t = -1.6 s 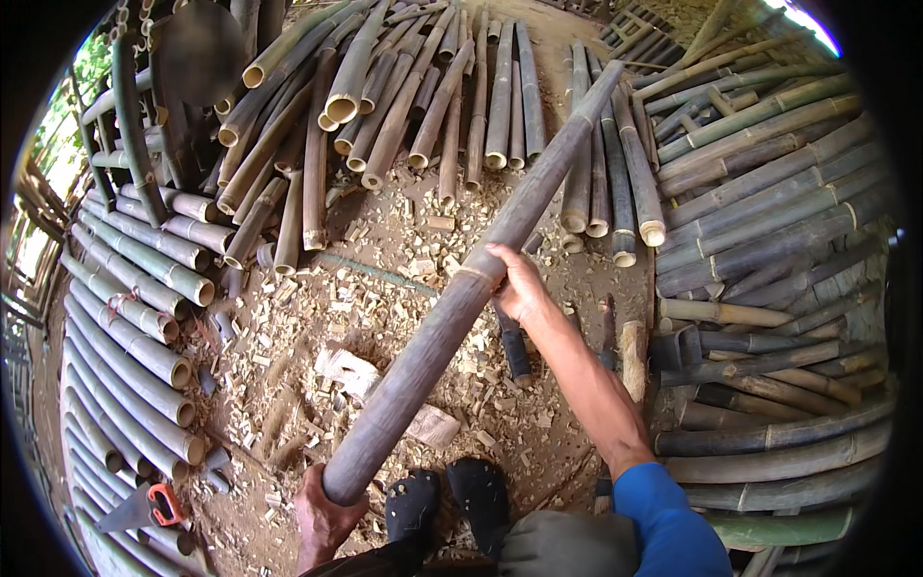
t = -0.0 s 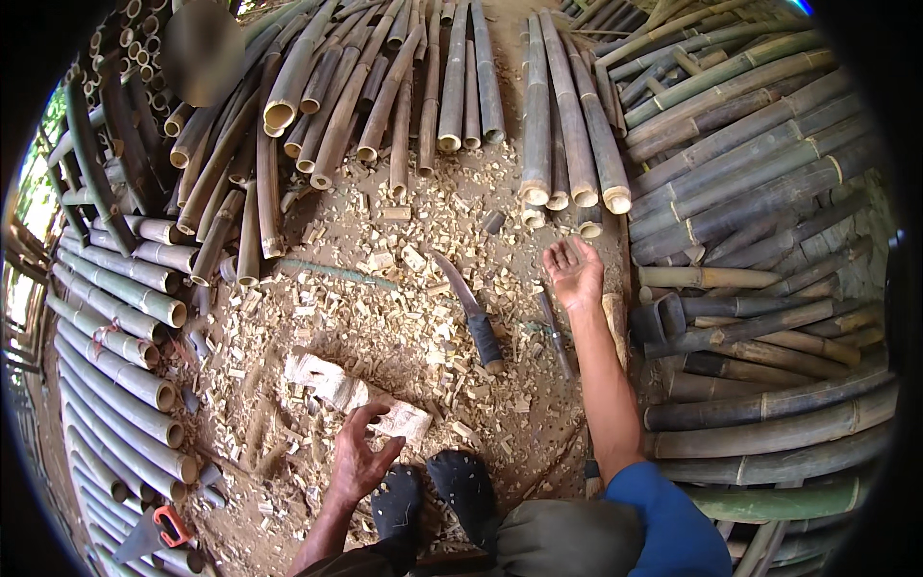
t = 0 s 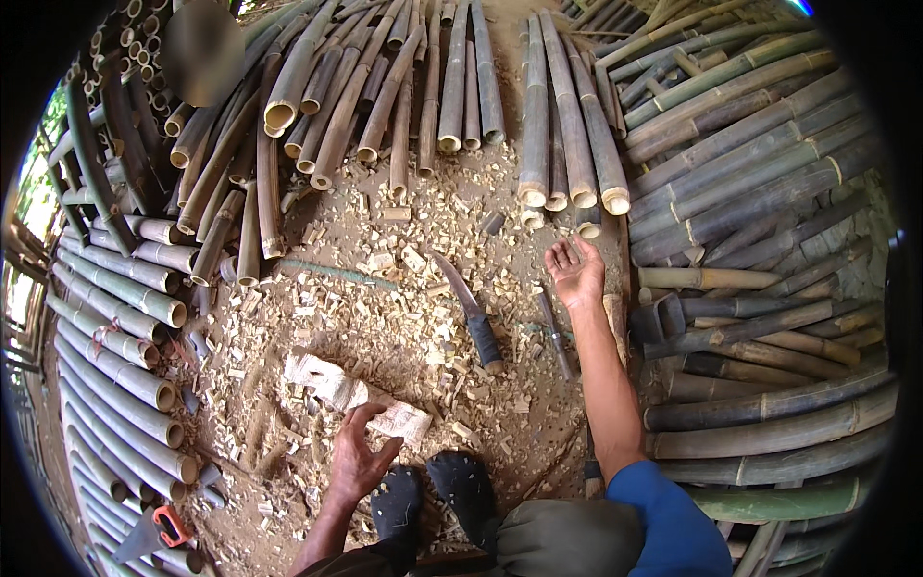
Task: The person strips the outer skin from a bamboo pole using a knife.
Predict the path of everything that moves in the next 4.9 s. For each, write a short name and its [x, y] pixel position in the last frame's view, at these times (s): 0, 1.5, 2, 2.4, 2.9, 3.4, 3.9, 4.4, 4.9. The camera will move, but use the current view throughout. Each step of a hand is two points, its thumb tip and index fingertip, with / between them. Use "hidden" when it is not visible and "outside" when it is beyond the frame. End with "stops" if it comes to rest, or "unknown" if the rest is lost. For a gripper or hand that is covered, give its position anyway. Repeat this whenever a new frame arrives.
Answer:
left hand: [399, 441]/[381, 407] [338, 504]/[326, 483] [277, 453]/[263, 428] [296, 341]/[286, 309] [381, 251]/[352, 227] [387, 248]/[355, 233] [384, 255]/[352, 237] stops
right hand: [574, 240]/[564, 239] [515, 500]/[512, 491] [533, 439]/[533, 425] [511, 393]/[512, 382] [472, 298]/[477, 295] [448, 145]/[459, 161] [466, 136]/[445, 148] [469, 127]/[457, 144] [480, 135]/[501, 137]

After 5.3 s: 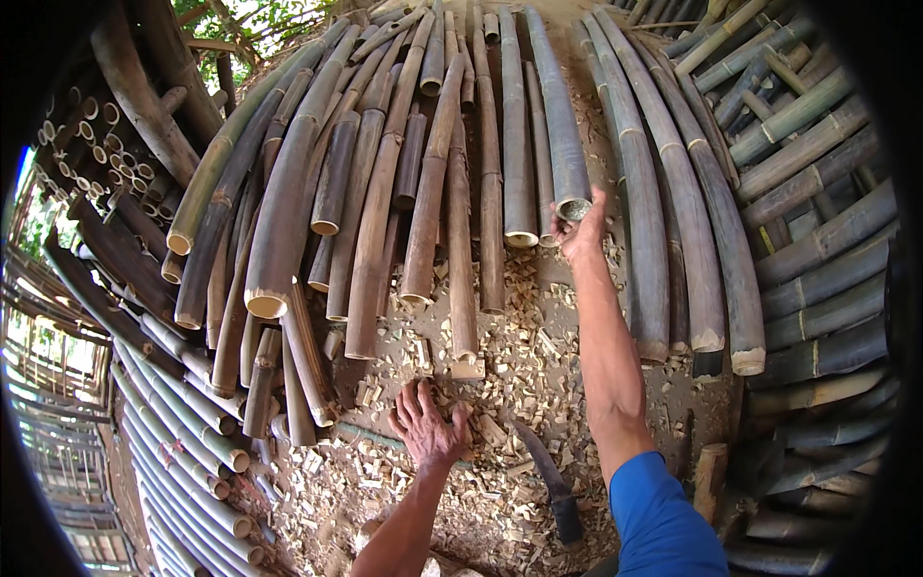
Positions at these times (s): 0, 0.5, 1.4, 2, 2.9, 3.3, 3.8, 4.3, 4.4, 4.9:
dark blue-gray bamboo pole: [558, 105] [571, 113] [558, 115] [558, 115] [556, 109] [541, 128] [525, 503] outside outside outside
right hand: [587, 184]/[568, 198] [600, 201]/[596, 212] [514, 215]/[548, 199] [535, 178]/[527, 189] [577, 219]/[605, 212] [563, 233]/[593, 235] outside/[482, 553] outside outside outside

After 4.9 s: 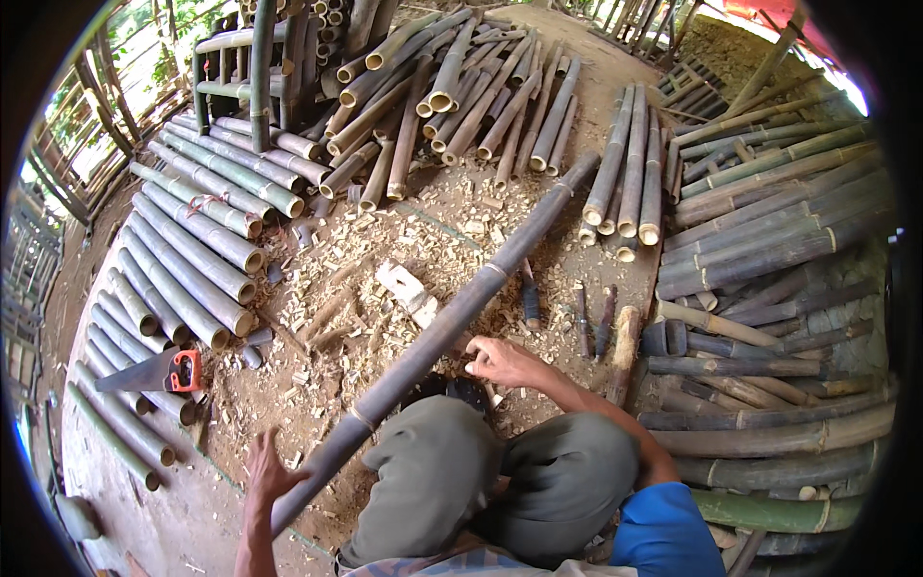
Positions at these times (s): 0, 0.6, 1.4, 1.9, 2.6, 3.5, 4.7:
dark blue-gray bamboo pole: [450, 325] [497, 271] [311, 254] [316, 273] [322, 254] [327, 286] [315, 290]
curved knife with dark wrapped handle: [528, 283] [528, 283] [528, 283] [528, 283] [528, 283] [528, 283] [488, 300]
pale notched wooden block: [418, 301] [418, 301] [418, 301] [418, 301] [446, 337] [466, 344] [466, 344]
left hand: [312, 473]/[277, 427] [497, 300]/[481, 287] [251, 279]/[261, 245] [269, 283]/[284, 253] [357, 292]/[365, 270] [377, 343]/[380, 300] [379, 345]/[382, 319]
right hand: [470, 368]/[474, 352] [485, 357]/[483, 353] [576, 304]/[563, 245] [569, 371]/[575, 340] [457, 355]/[476, 326] [486, 370]/[497, 367] [503, 345]/[510, 325]

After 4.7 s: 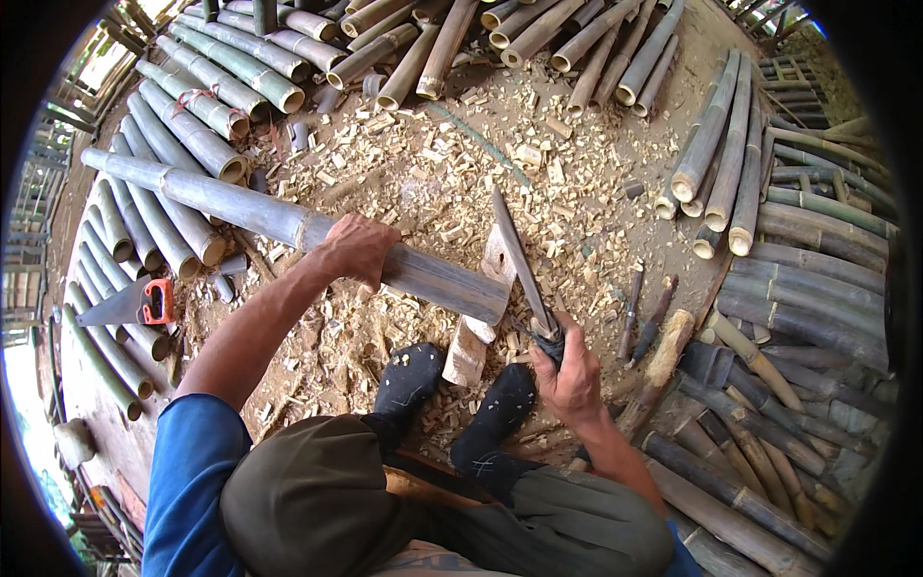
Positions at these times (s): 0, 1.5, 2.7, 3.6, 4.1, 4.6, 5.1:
curved knife with dark wrapped handle: [528, 281] [524, 269] [489, 258] [506, 283] [520, 304] [511, 286] [503, 280]
left hand: [376, 287]/[385, 253] [382, 278]/[393, 247] [385, 262]/[395, 242] [372, 286]/[385, 260] [377, 270]/[390, 246] [383, 265]/[389, 247] [389, 263]/[392, 245]
right hand: [532, 344]/[548, 318] [539, 331]/[560, 315] [525, 322]/[546, 307] [538, 324]/[553, 314] stops

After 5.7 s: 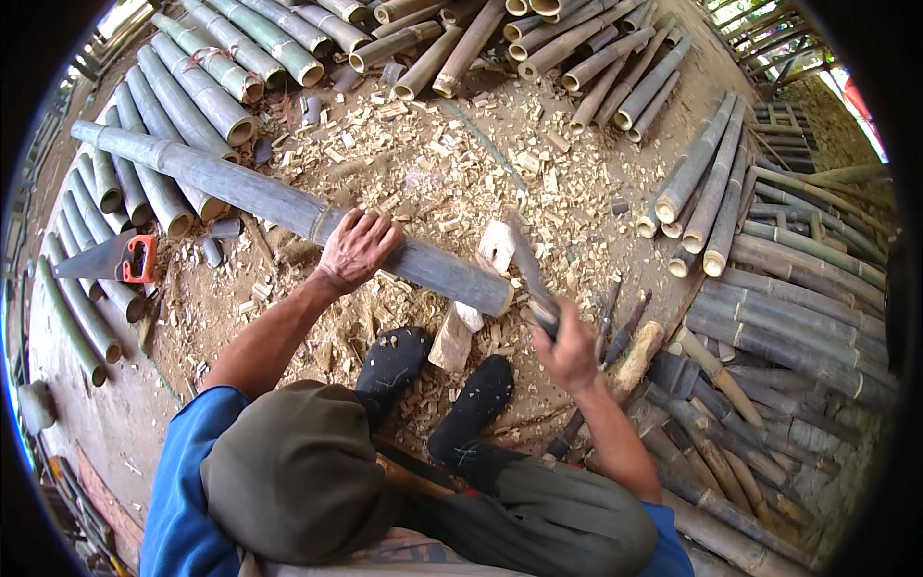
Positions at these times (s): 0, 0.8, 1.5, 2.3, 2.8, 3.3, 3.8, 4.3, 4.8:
curved knife with dark wrapped handle: [534, 283] [507, 285] [518, 280] [538, 292] [527, 297] [523, 295] [532, 279] [527, 272] [523, 256]
left hand: [385, 245]/[395, 220] [370, 266]/[382, 245] [373, 262]/[385, 241] [380, 247]/[390, 230] [386, 247]/[392, 232] [381, 249]/[397, 220] [369, 256]/[383, 232] [370, 263]/[380, 233] [372, 252]/[379, 232]
right hand: [523, 314]/[540, 305] [526, 324]/[542, 314] [527, 323]/[545, 308] [530, 323]/[546, 310] [536, 326]/[552, 322] [544, 329]/[555, 329] [546, 335]/[557, 308] [539, 321]/[555, 296] [534, 317]/[549, 304]

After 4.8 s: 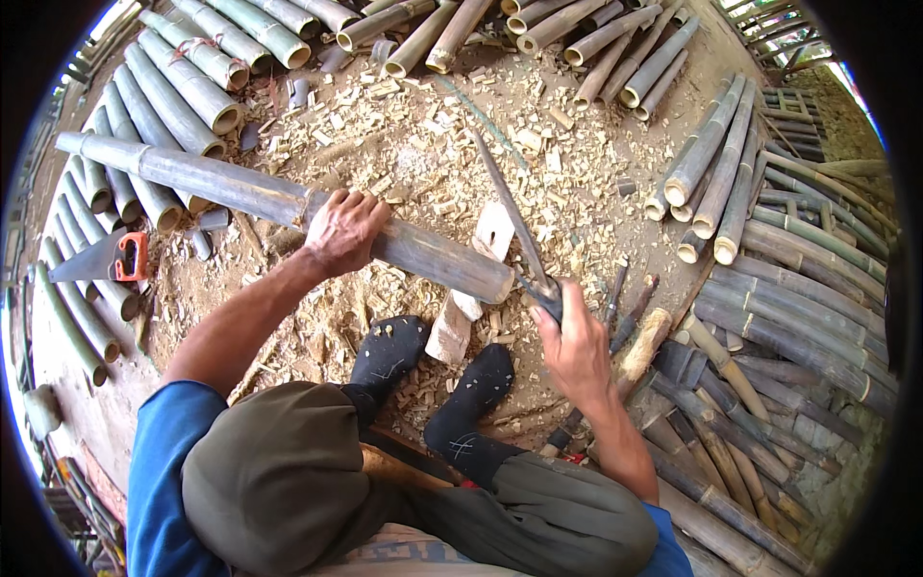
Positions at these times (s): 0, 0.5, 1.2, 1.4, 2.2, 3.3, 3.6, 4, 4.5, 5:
curved knife with dark wrapped handle: [526, 242] [532, 273] [517, 244] [527, 282] [492, 242] [522, 261] [522, 271] [521, 269] [532, 272] [538, 287]
left hand: [367, 236]/[374, 215] [375, 233]/[383, 212] [381, 231]/[388, 205] [382, 232]/[391, 206] [360, 264]/[384, 218] [370, 239]/[378, 220] [372, 241]/[382, 220] [372, 239]/[384, 210] [367, 255]/[383, 212] [369, 252]/[380, 220]
right hand: [538, 308]/[554, 294] [524, 307]/[545, 289] [531, 297]/[548, 288] [536, 309]/[550, 302] [499, 304]/[518, 265] [533, 307]/[549, 282] [535, 309]/[552, 299] [536, 305]/[553, 297] [551, 307]/[563, 300] [537, 317]/[554, 305]

